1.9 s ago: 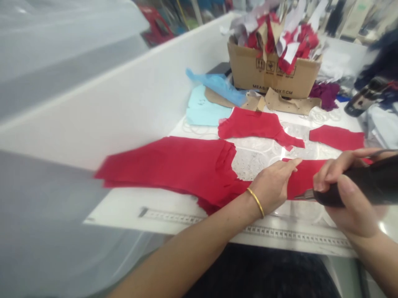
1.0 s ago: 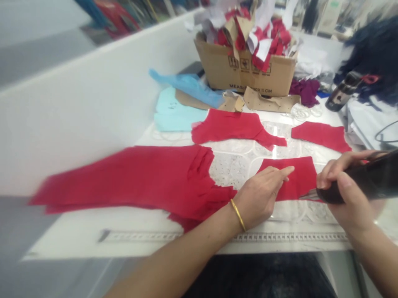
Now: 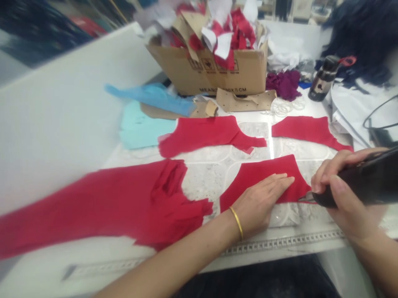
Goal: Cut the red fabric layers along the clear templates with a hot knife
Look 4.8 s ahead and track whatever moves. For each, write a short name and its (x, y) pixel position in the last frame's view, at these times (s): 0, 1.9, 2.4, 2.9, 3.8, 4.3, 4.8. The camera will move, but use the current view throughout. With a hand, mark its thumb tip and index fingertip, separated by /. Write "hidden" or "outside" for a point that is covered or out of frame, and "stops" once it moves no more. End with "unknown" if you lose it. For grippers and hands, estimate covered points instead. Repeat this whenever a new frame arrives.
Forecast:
black hot knife: (364, 180) hidden hidden hidden outside stops
red fabric panel: (264, 180) (211, 164) (130, 197) (153, 186) hidden hidden hidden
left hand: (271, 199)/(296, 182) (123, 135)/(133, 116) (11, 223)/(53, 196) (60, 201)/(68, 199) (228, 147)/(236, 147) (269, 138)/(272, 135) (270, 132)/(271, 135)

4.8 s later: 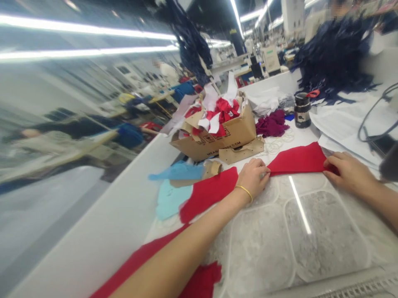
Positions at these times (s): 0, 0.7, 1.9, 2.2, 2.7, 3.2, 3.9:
red fabric panel: (298, 160) (298, 161) (268, 224) (262, 227) (261, 246) (245, 273) (245, 273)
sheer red mesh panel: (210, 192) (210, 192) (210, 192) (210, 192) (210, 192) (210, 192) (219, 224)
left hand: (266, 172)/(269, 174) (259, 167)/(263, 169) (247, 248)/(254, 231) (262, 254)/(267, 237) (291, 285)/(293, 256) (251, 200)/(252, 201) (274, 235)/(270, 220)
right hand: (324, 169)/(325, 170) (323, 167)/(325, 169) (318, 178)/(313, 173) (315, 182)/(305, 177) (313, 181)/(306, 175) (311, 185)/(308, 178) (272, 235)/(282, 234)

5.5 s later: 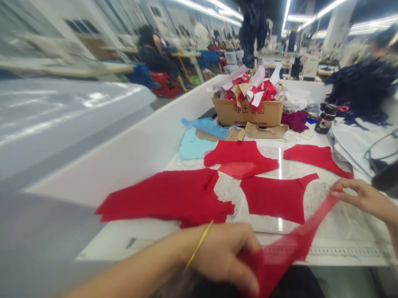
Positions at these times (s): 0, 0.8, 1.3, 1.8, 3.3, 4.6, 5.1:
black hot knife: (387, 176) (387, 176) (387, 176) (374, 157) (372, 145) (371, 175) (367, 182)
sheer red mesh panel: (289, 247) (280, 201) (277, 200) (282, 193) stops
right hand: (329, 192)/(335, 198) (316, 177)/(321, 181) (314, 174)/(320, 178) (335, 165)/(393, 140) (336, 144)/(350, 140) (324, 185)/(333, 175) (321, 186)/(330, 187)

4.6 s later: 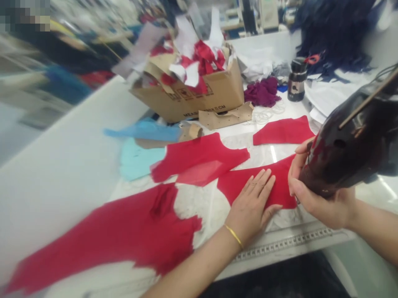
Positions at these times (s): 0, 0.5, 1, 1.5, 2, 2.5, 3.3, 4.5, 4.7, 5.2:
black hot knife: (351, 145) (349, 155) (344, 154) (303, 159) (287, 159) (298, 167) (318, 170) (306, 140) (276, 119) (267, 113)
left hand: (279, 205)/(277, 177) (276, 206)/(275, 177) (225, 205)/(251, 186) (223, 207)/(245, 193) (228, 206)/(246, 193) (221, 204)/(239, 192) (213, 206)/(233, 196) (222, 224)/(237, 212) (215, 220)/(233, 206) (206, 199)/(221, 174)
right hand: (284, 181)/(294, 165) (281, 184)/(288, 186) (287, 175)/(301, 151) (208, 204)/(219, 180) (175, 210)/(182, 182) (191, 207)/(196, 182) (223, 202)/(228, 184) (221, 164)/(235, 142) (191, 150)/(206, 133) (184, 142)/(194, 127)

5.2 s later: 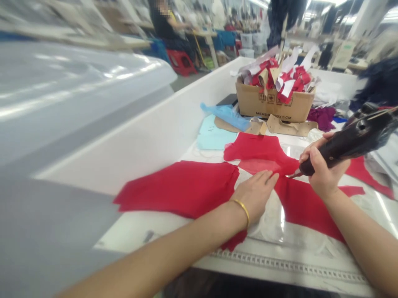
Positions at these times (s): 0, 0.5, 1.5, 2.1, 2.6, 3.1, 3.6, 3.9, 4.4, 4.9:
black hot knife: (348, 142) (353, 143) (329, 134) (333, 148) (337, 161) (345, 183) (356, 158) (355, 145) (364, 148) (377, 154)
left hand: (259, 192)/(277, 175) (295, 217)/(292, 191) (304, 230)/(296, 193) (311, 235)/(300, 200) (311, 243)/(299, 234) (313, 254)/(298, 249) (298, 223)/(298, 221) (291, 207)/(295, 201) (291, 207)/(294, 201) (292, 215)/(300, 207)
right hand: (310, 147)/(321, 138) (312, 149)/(326, 140) (288, 144)/(300, 140) (286, 159)/(298, 146) (292, 167)/(304, 157) (300, 184)/(311, 172) (312, 159)/(326, 149) (312, 149)/(326, 141) (324, 149)/(336, 142) (340, 153)/(349, 147)

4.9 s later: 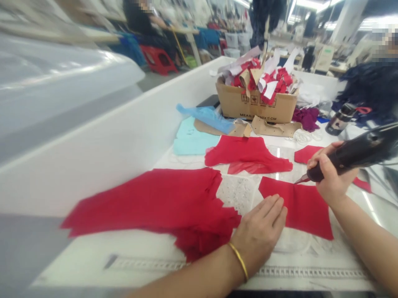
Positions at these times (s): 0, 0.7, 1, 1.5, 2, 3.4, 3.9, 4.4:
black hot knife: (354, 153) (370, 161) (382, 161) (389, 163) outside hidden (359, 205) (359, 205)
red fabric panel: (298, 206) (298, 206) (298, 206) (298, 206) (298, 206) (303, 225) (275, 250) (178, 190)
sheer red mesh panel: (298, 206) (298, 206) (298, 206) (298, 206) (298, 206) (303, 225) (275, 250) (178, 190)
left hand: (278, 219)/(286, 209) (316, 218)/(319, 208) (322, 224)/(324, 210) (319, 221)/(325, 211) (318, 222)/(326, 212) (283, 214)/(282, 219) (259, 273)/(253, 273) (127, 180)/(150, 170)
right hand: (320, 154)/(329, 148) (338, 158)/(350, 150) (350, 159)/(363, 151) (351, 157)/(364, 151) (369, 157)/(381, 152) unknown

